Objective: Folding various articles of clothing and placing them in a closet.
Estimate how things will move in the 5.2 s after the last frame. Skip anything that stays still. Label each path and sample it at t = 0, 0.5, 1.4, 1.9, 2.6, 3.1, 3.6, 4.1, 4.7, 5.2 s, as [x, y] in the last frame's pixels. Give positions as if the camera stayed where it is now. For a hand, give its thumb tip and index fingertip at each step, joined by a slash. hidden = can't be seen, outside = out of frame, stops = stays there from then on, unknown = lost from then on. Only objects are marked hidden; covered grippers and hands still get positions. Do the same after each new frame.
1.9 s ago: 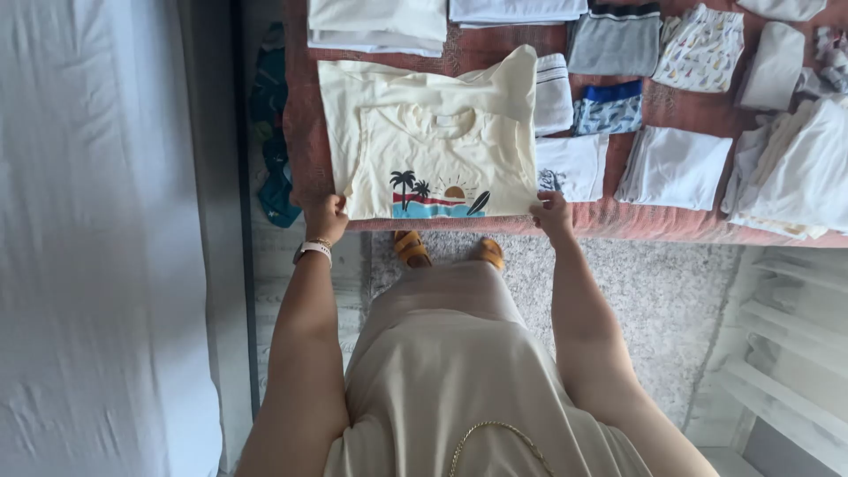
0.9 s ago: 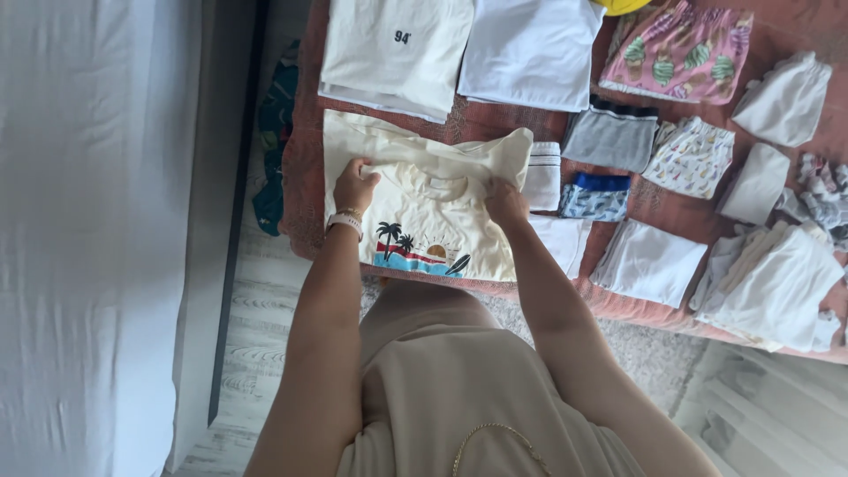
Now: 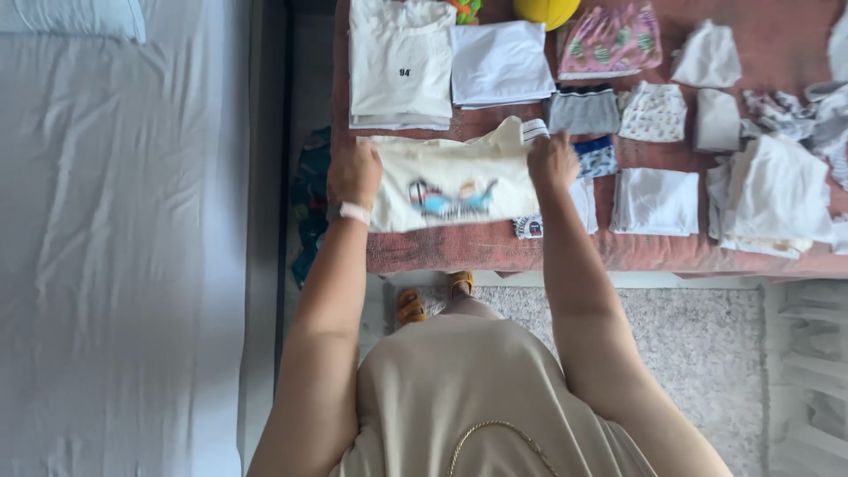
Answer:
cream Horizon Goods shirt: [450, 179] [466, 87] [489, 151] [506, 138] [503, 116] [502, 133] [501, 170] [496, 216] [494, 115] [447, 194]
left hand: [373, 149]/[372, 150] outside outside/[384, 20] unknown
right hand: [536, 146]/[538, 146] [654, 38]/[655, 17] [773, 22]/[717, 23] [792, 11]/[753, 24] [744, 44]/[726, 64] [776, 28]/[751, 32] unknown

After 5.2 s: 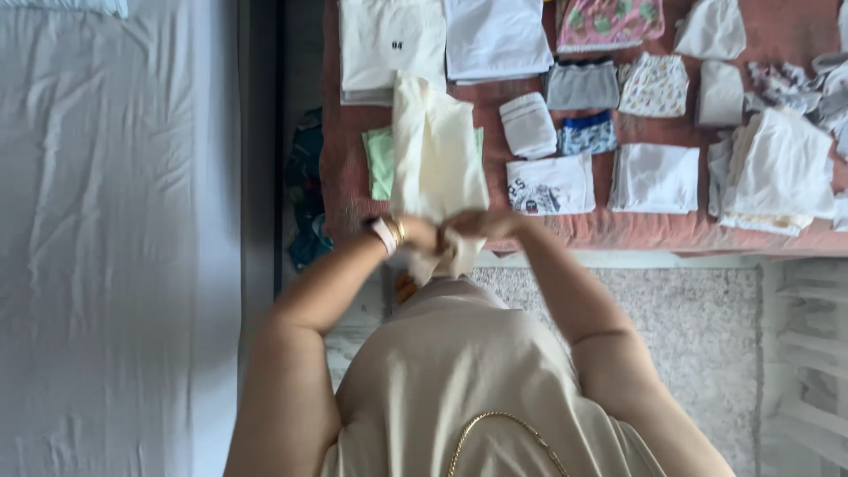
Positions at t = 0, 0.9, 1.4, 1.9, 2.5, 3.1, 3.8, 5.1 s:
cream Horizon Goods shirt: [437, 172] [428, 181] [430, 174] [428, 155] [427, 159] [429, 157] [430, 125] [502, 189]
left hand: [448, 252]/[434, 258] [405, 226]/[407, 235] [398, 205]/[400, 210] [381, 151]/[389, 157] [376, 201]/[365, 201] [390, 204]/[388, 208] [435, 172]/[432, 157] [517, 210]/[503, 228]
right hand: [448, 231]/[438, 236] [466, 229]/[452, 230] [465, 201]/[457, 198] [473, 156]/[465, 165] [466, 193]/[475, 196] [464, 196]/[482, 188] [435, 163]/[434, 181] [494, 229]/[504, 225]

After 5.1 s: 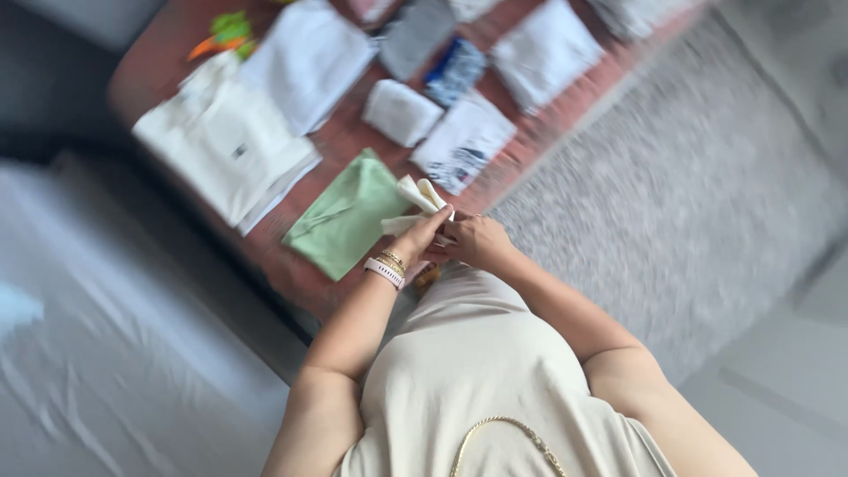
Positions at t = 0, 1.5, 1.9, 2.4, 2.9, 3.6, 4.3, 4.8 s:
cream Horizon Goods shirt: [421, 205] outside outside outside outside outside outside outside
left hand: [449, 209]/[453, 227] outside outside outside outside outside outside outside
right hand: [441, 250]/[447, 237] outside outside outside outside outside outside outside

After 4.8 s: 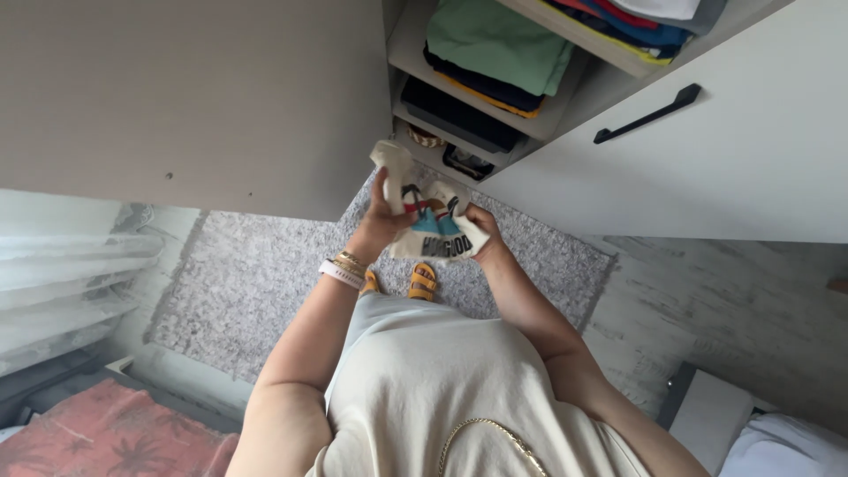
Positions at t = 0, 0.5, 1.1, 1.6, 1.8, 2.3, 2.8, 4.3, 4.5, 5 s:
cream Horizon Goods shirt: [431, 219] [435, 177] outside outside outside outside outside outside outside hidden
left hand: [415, 218]/[390, 167] [397, 182]/[383, 106] outside outside outside outside unknown
right hand: [461, 209]/[444, 206] [495, 181]/[475, 172] [652, 42]/[638, 10] outside outside outside unknown

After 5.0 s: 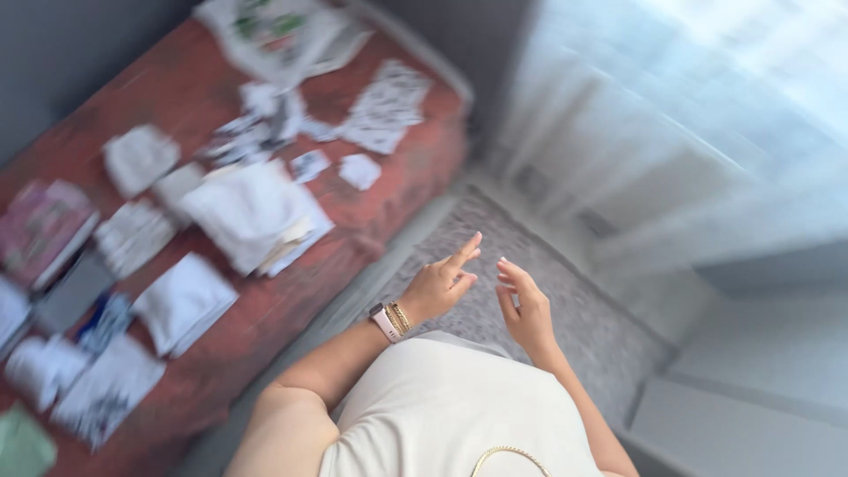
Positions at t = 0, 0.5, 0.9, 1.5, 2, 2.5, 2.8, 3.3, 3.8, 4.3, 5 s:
white tropical print tank top: [272, 29] [272, 29] [272, 29] [272, 6] [270, 5] outside [312, 30] [343, 23] [293, 104] [252, 318] outside
left hand: [472, 278]/[474, 231] [394, 197]/[379, 171] [381, 124]/[371, 111] [305, 88]/[302, 81] [291, 78]/[298, 78] [306, 3]/outside [371, 96]/[371, 91] [318, 81]/[331, 63] [244, 175]/[239, 153] [242, 427]/[225, 424] outside
right hand: [502, 283]/[505, 259] [415, 172]/[404, 157] [401, 112]/[390, 105] [372, 93]/[366, 89] [355, 88]/[352, 90] [320, 65]/[316, 75] [324, 48]/[316, 61] [355, 6]/[338, 27] [316, 41]/[300, 51] [216, 227]/[196, 217] outside

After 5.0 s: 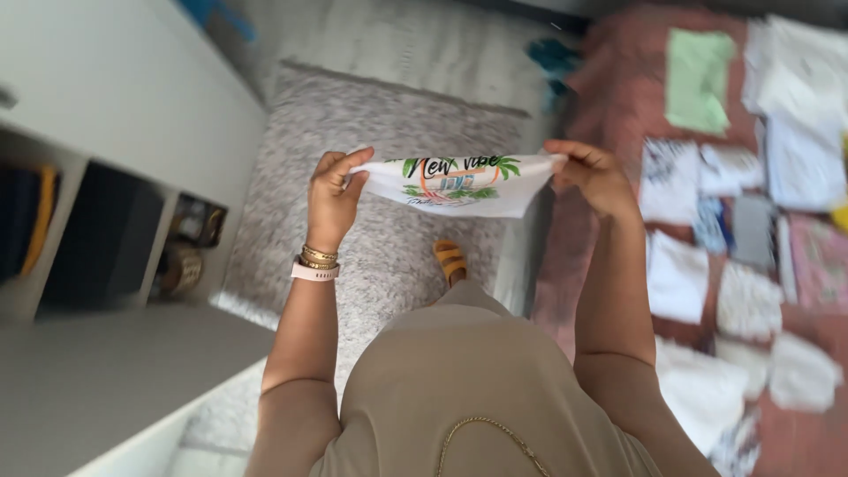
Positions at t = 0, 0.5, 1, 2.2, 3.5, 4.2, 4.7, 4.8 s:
white tropical print tank top: [454, 182] [329, 104] [168, 178] [217, 110] [228, 35] [72, 25] [95, 70] [88, 69]
right closet door with black handle: [119, 86] [119, 86] [119, 86] outside outside stops
left hand: [367, 173]/[368, 149] [237, 156]/[221, 158] [45, 187]/[39, 191] [176, 60]/[163, 60] [153, 81]/[140, 81] [98, 31]/[61, 31] [36, 58]/outside [73, 103]/[74, 101]
right hand: [560, 162]/[552, 149] [405, 33]/[405, 26] [129, 97]/[108, 79] [206, 64]/[191, 38] outside outside/[81, 18] [72, 46]/[73, 35] [52, 42]/[49, 30]

